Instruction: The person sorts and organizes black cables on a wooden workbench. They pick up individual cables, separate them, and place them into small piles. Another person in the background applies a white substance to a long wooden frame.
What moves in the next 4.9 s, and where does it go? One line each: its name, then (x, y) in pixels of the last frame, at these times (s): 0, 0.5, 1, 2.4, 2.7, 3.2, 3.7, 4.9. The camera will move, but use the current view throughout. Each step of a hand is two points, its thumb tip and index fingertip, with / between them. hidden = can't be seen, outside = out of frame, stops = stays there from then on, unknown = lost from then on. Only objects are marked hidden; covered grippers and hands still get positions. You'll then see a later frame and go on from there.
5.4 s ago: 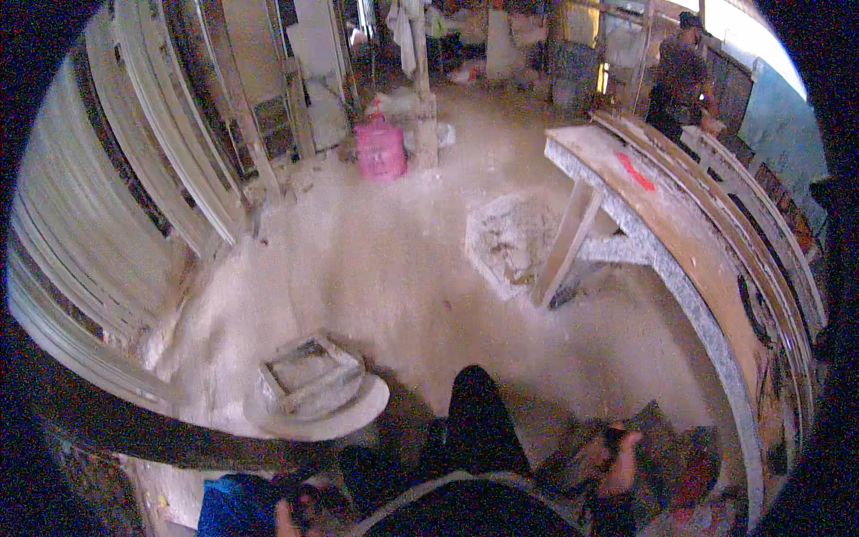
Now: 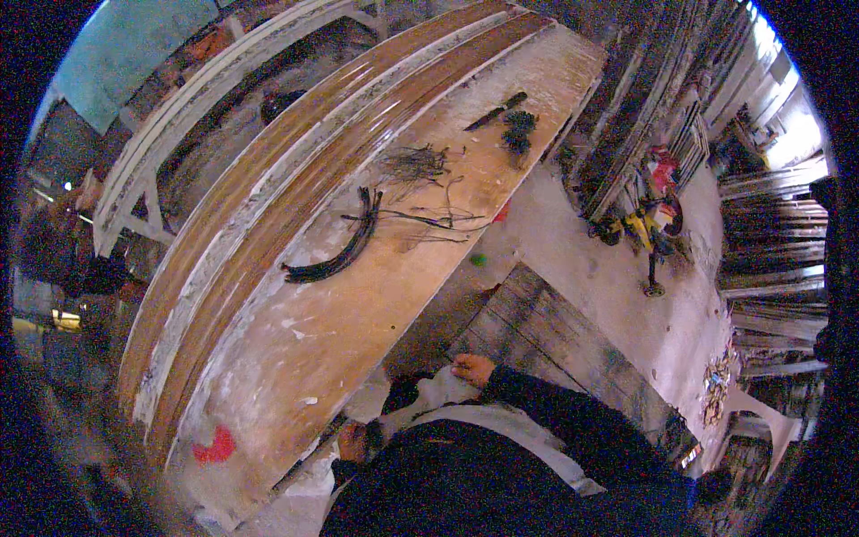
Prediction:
left hand: (370, 429)/(366, 426) (369, 447)/(377, 440) (367, 415)/(381, 407) (359, 351)/(353, 335) (372, 342)/(343, 333) (369, 359)/(330, 352) (352, 317)/(311, 337) (396, 172)/(391, 161)
right hand: (453, 372)/(457, 368) (486, 374)/(484, 383) (357, 331)/(359, 339) (495, 195)/(499, 194) (502, 160)/(505, 155) (491, 160)/(491, 155) (483, 162)/(480, 157) (415, 157)/(414, 158)

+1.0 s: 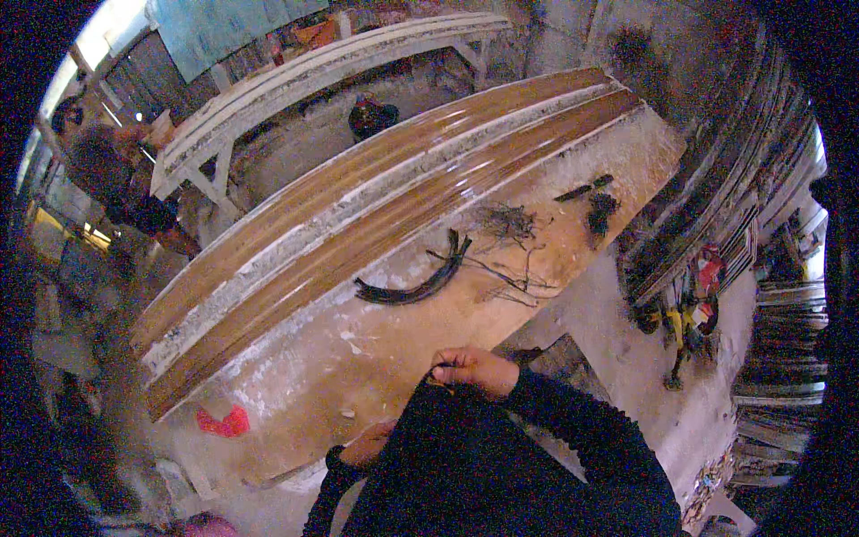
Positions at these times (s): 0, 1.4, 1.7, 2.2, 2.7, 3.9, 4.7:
thin black wire: hidden hidden hidden hidden hidden (496, 213) (488, 195)
left hand: (408, 442)/(421, 437) (413, 380)/(410, 364) (424, 374)/(400, 360) (412, 388)/(377, 372) (417, 348)/(374, 356) (492, 226)/(490, 215) (440, 234)/(439, 234)
right hand: (437, 368)/(434, 374) (568, 269)/(571, 269) (579, 236)/(582, 232) (572, 236)/(573, 231) (567, 237)/(566, 232) (512, 217)/(510, 217) (542, 176)/(532, 174)

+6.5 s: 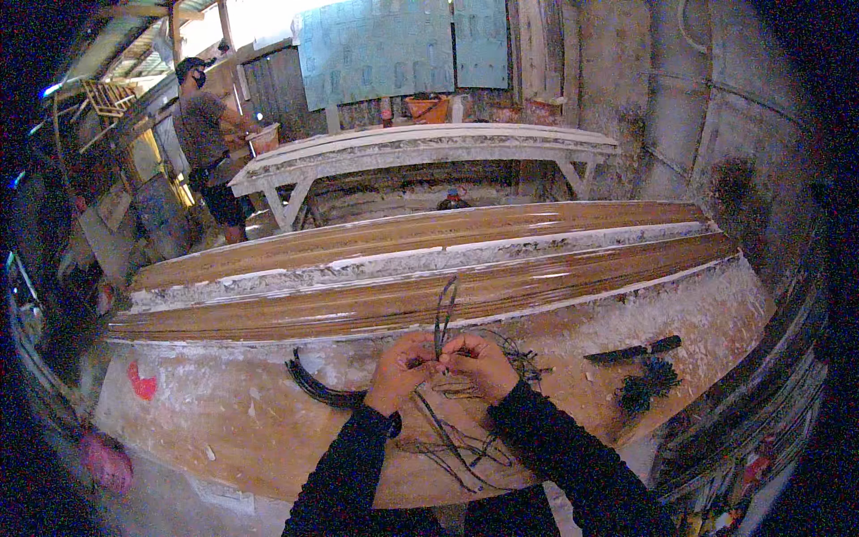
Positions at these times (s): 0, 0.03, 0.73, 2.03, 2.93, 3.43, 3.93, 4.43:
thin black wire: (442, 329) (442, 329) (441, 336) (422, 323) (427, 322) (429, 330) (450, 327) (448, 345)
left hand: (439, 366)/(434, 342) (439, 366)/(434, 342) (439, 356)/(437, 357) (427, 346)/(429, 347) (437, 349)/(429, 349) (435, 365)/(423, 355) (439, 355)/(428, 338) (443, 351)/(434, 338)

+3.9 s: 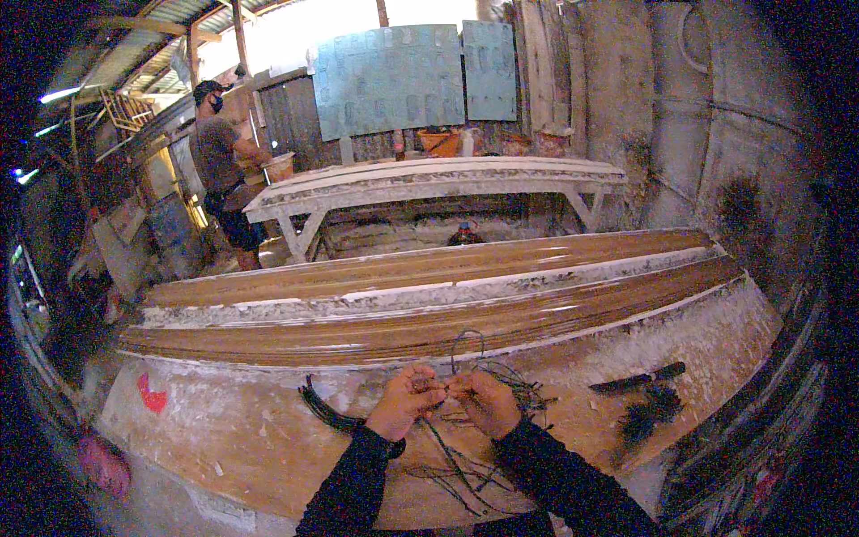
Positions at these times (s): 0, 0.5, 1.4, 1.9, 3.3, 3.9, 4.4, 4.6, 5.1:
thin black wire: (454, 365) (452, 382) (451, 383) (451, 387) (454, 382) (454, 386) (449, 388) (448, 391) (441, 394)
right hand: (457, 395)/(455, 389) (457, 384)/(459, 384) (458, 386)/(455, 381) (456, 390)/(457, 385) (460, 384)/(457, 381) (456, 387)/(457, 384) (456, 390)/(463, 383) (456, 394)/(469, 387) (445, 407)/(447, 392)

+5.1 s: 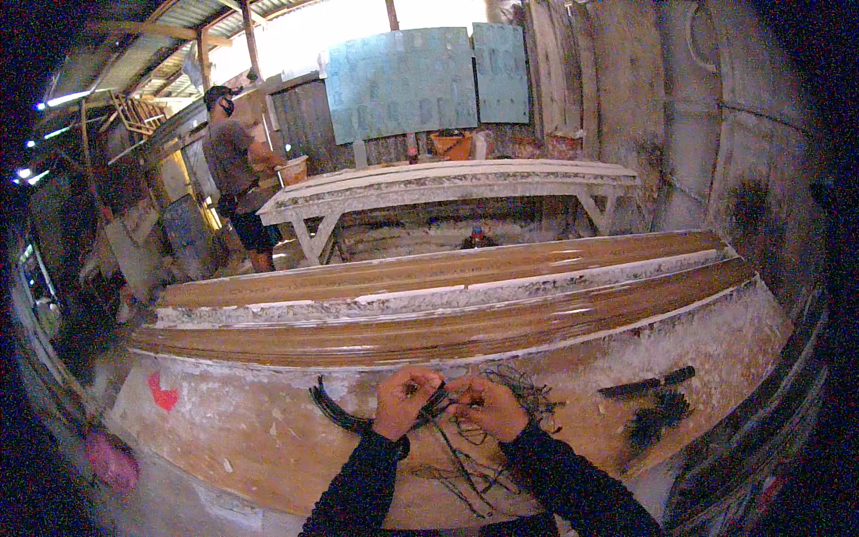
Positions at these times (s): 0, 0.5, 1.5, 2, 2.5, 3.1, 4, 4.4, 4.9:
thin black wire: (448, 396) (468, 379) (455, 368) (463, 368) (430, 388) (473, 385) (448, 391) (466, 384) (448, 375)
left hand: (439, 384)/(435, 377) (462, 407)/(462, 380) (446, 386)/(440, 388) (448, 392)/(438, 395) (415, 371)/(412, 374) (462, 415)/(457, 412) (431, 383)/(430, 382) (460, 405)/(453, 403) (419, 374)/(415, 373)
right hand: (452, 409)/(454, 394) (481, 373)/(486, 373) (474, 385)/(476, 370) (493, 366)/(492, 357) (460, 416)/(454, 413) (492, 366)/(487, 359) (469, 410)/(468, 407) (480, 379)/(485, 379) (479, 383)/(478, 375)

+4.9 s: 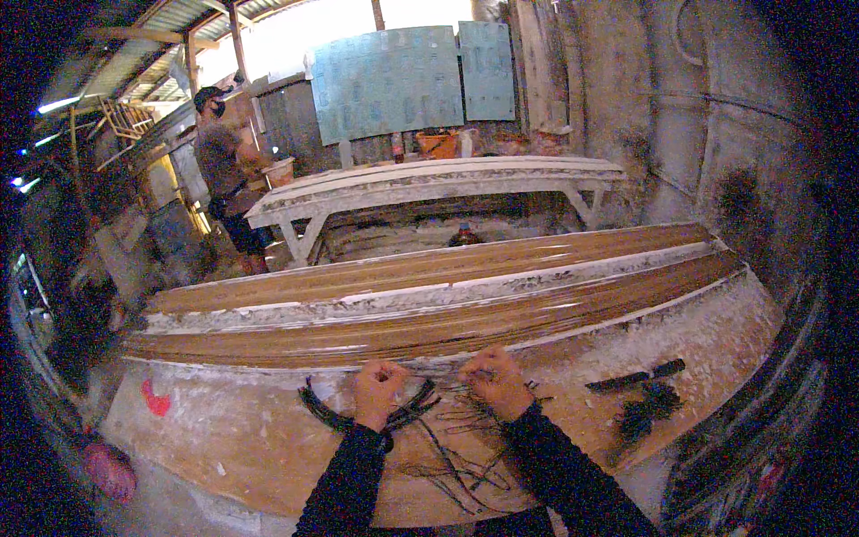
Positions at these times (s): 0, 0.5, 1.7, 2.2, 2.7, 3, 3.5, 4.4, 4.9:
thin black wire: (432, 373) (426, 394) (422, 390) (462, 389) (422, 381) (424, 393) (465, 389) (422, 399) (473, 389)
left hand: (404, 373)/(400, 372) (415, 377)/(411, 377) (407, 374)/(404, 375) (451, 417)/(451, 414) (401, 369)/(395, 375) (409, 375)/(409, 373) (455, 428)/(451, 429) (414, 379)/(414, 376) (462, 423)/(462, 423)
right hand: (463, 381)/(462, 372) (444, 419)/(439, 414) (446, 415)/(442, 412) (476, 369)/(482, 367) (452, 401)/(446, 397) (445, 417)/(439, 411) (479, 367)/(476, 358) (440, 432)/(432, 423) (477, 362)/(475, 358)

